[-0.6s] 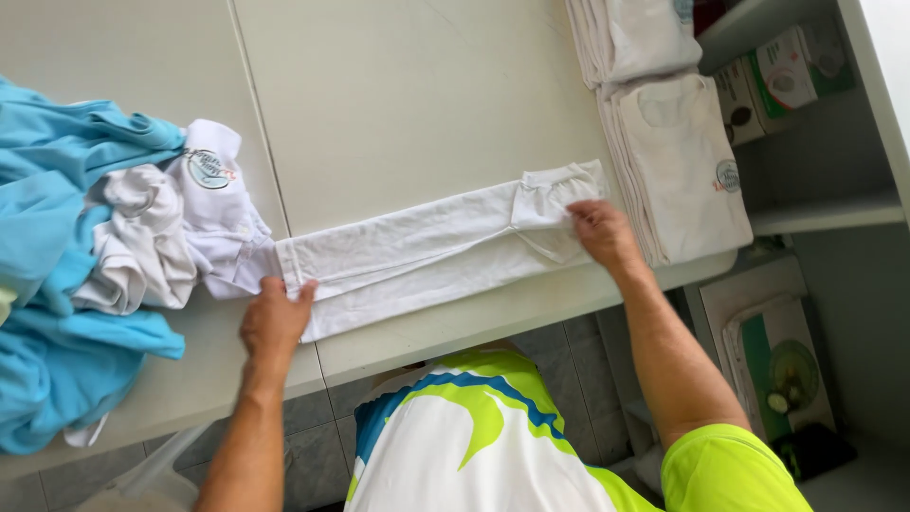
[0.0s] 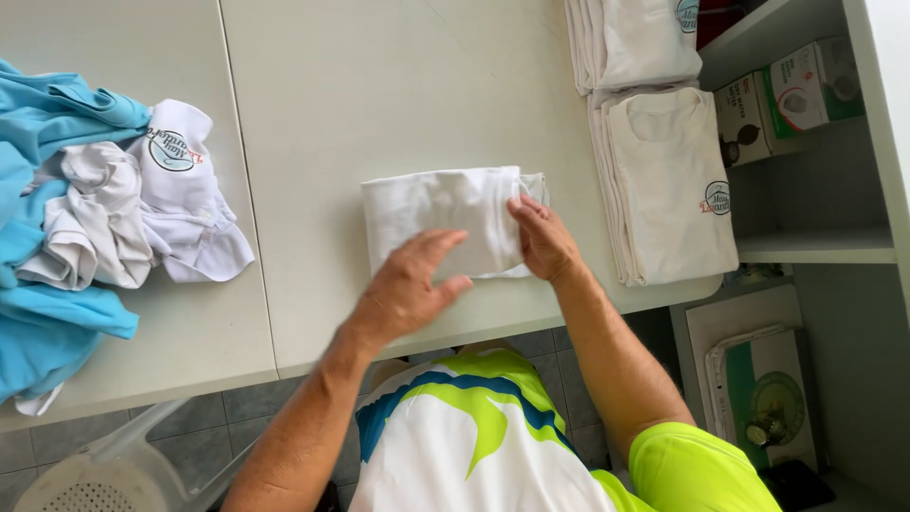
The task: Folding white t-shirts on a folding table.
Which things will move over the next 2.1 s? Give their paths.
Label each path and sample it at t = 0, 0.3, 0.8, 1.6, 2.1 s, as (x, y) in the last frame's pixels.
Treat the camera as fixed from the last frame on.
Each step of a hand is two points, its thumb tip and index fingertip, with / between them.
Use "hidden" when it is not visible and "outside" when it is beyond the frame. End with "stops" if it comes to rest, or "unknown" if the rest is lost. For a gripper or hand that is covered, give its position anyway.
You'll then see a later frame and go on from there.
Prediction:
white t-shirt with buttoned neckline: (452, 222) (470, 227) (432, 151) (400, 260) (426, 262)
left hand: (457, 276)/(450, 232) (395, 229)/(379, 220) (424, 120)/(408, 119) (409, 357)/(414, 334) (416, 284)/(398, 276)
right hand: (511, 202)/(490, 199) (547, 222)/(555, 211) (555, 233)/(553, 223) (402, 206)/(402, 195) (451, 268)/(458, 255)

